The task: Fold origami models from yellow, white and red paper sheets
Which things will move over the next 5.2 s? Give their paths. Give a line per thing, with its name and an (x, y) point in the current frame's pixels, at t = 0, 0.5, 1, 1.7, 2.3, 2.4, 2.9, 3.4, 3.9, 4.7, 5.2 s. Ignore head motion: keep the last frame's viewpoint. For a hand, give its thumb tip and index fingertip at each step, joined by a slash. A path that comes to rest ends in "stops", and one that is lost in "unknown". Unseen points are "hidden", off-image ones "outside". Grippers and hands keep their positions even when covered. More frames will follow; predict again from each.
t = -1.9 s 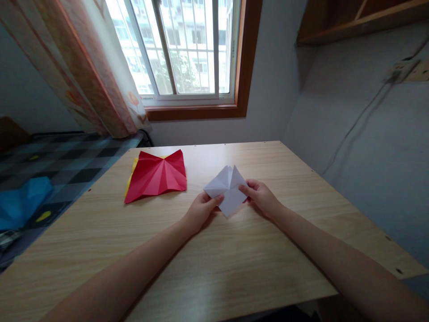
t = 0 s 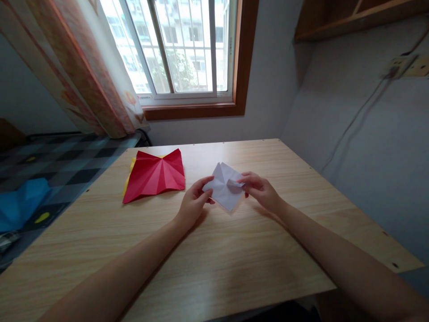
white origami paper: (226, 186) (226, 187) (224, 179) (224, 179) (224, 176) (225, 176) (229, 178) (221, 178) (220, 179) (223, 185) (222, 186)
left hand: (215, 191)/(214, 178) (215, 190)/(212, 176) (230, 198)/(219, 186) (227, 199)/(221, 188) (212, 187)/(206, 174) (212, 189)/(201, 169) (219, 198)/(224, 179) (217, 191)/(217, 195) (221, 190)/(219, 184) (224, 196)/(224, 191) (224, 197)/(225, 193)
right hand: (241, 188)/(236, 183) (235, 192)/(234, 191) (235, 190)/(229, 187) (237, 184)/(240, 188) (234, 190)/(233, 190) (234, 189)/(234, 190) (230, 193)/(227, 192) (230, 201)/(222, 185) (236, 185)/(243, 174) (236, 190)/(236, 171) (239, 188)/(236, 177)

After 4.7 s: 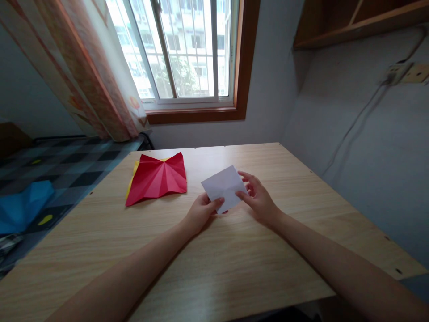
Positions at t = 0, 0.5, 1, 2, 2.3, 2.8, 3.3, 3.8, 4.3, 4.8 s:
right hand: (237, 193)/(238, 174) (240, 191)/(238, 181) (243, 197)/(227, 195) (239, 193)/(239, 184) (236, 195)/(236, 178) (242, 194)/(231, 194) (242, 196)/(229, 196) (240, 198)/(227, 199) (240, 186)/(235, 189) (238, 191)/(243, 203)

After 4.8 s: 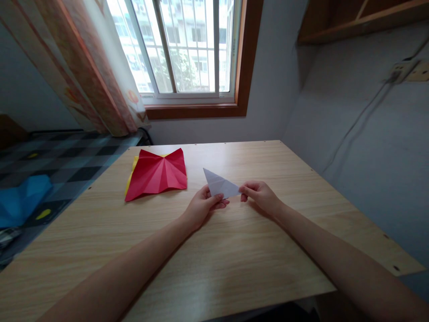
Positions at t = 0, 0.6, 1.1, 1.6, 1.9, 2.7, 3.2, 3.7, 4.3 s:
white origami paper: (219, 184) (221, 183) (230, 190) (230, 191) (231, 192) (228, 187) (225, 184) (223, 182) (220, 180)
left hand: (226, 195)/(222, 188) (220, 188)/(221, 189) (230, 196)/(229, 195) (230, 196)/(229, 197) (231, 196)/(230, 197) (229, 195)/(228, 197) (227, 193)/(225, 194) (225, 190)/(223, 191) (222, 189)/(221, 189)

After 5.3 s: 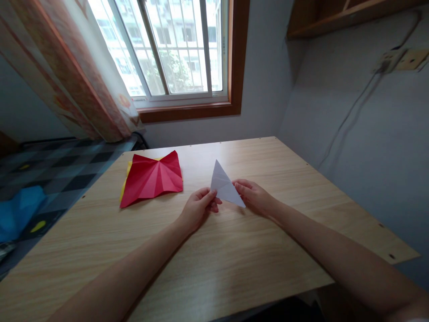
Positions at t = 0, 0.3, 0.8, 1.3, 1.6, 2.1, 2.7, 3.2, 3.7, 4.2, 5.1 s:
white origami paper: (225, 186) (225, 188) (225, 187) (230, 192) (231, 193) (230, 192) (223, 191) (222, 193) (224, 190) (224, 195) (226, 204)
left hand: (219, 191)/(219, 196) (220, 192)/(220, 197) (219, 192)/(220, 195) (224, 197)/(225, 201) (225, 196)/(224, 192) (224, 194)/(222, 193) (221, 196)/(226, 186) (219, 195)/(219, 182) (221, 201)/(220, 180) (221, 191)/(223, 194) (229, 200)/(224, 205)
right hand: (235, 185)/(227, 190) (234, 188)/(226, 192) (234, 187)/(226, 195) (231, 193)/(228, 195) (230, 193)/(228, 196) (228, 192)/(227, 194) (227, 193)/(222, 180) (232, 194)/(222, 186) (237, 191)/(227, 188) (234, 195)/(225, 196) (228, 194)/(232, 199)

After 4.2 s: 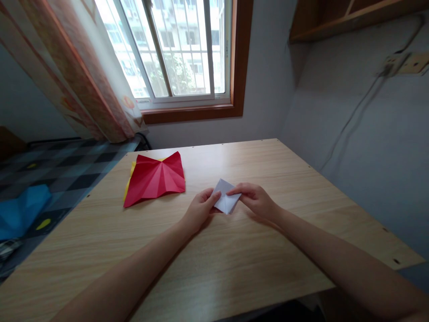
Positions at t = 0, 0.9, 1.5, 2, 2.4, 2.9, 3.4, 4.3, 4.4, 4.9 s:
white origami paper: (226, 196) (228, 205) (224, 198) (225, 199) (222, 196) (220, 196) (220, 200) (225, 211) (225, 211) (228, 204)
left hand: (224, 192)/(225, 195) (231, 201)/(226, 206) (228, 198)/(227, 195) (229, 201)/(229, 196) (223, 193)/(225, 193) (218, 188)/(219, 192) (220, 189)/(221, 189) (226, 195)/(229, 197) (223, 191)/(228, 197) (227, 196)/(226, 187)
right hand: (236, 196)/(227, 197) (230, 195)/(234, 200) (229, 195)/(230, 198) (230, 191)/(232, 201) (228, 194)/(235, 206) (229, 200)/(237, 213) (231, 199)/(237, 190) (230, 202)/(233, 205) (229, 201)/(234, 205) (231, 196)/(234, 192)

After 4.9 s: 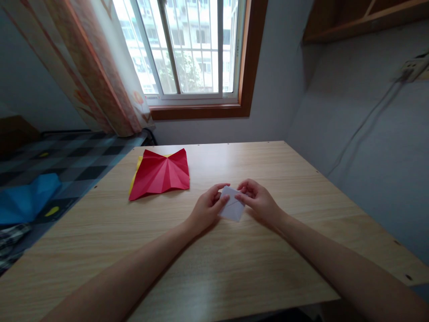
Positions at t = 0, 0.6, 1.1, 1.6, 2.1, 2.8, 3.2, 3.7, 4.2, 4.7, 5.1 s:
white origami paper: (232, 204) (233, 206) (232, 199) (234, 202) (232, 200) (232, 194) (230, 192) (230, 194) (229, 187) (229, 188) (229, 191)
left hand: (231, 196)/(230, 187) (231, 196)/(230, 185) (230, 196)/(227, 185) (233, 199)/(230, 187) (230, 196)/(227, 184) (222, 189)/(222, 181) (218, 188)/(220, 179) (221, 198)/(225, 188) (228, 192)/(225, 189) (233, 197)/(228, 191) (232, 197)/(229, 193)
right hand: (235, 196)/(239, 192) (236, 194)/(238, 203) (238, 190)/(239, 198) (232, 201)/(231, 201) (235, 194)/(234, 199) (241, 188)/(234, 191) (242, 185)/(236, 178) (242, 187)/(235, 186) (242, 185)/(238, 192) (236, 192)/(234, 192) (237, 195)/(229, 188)

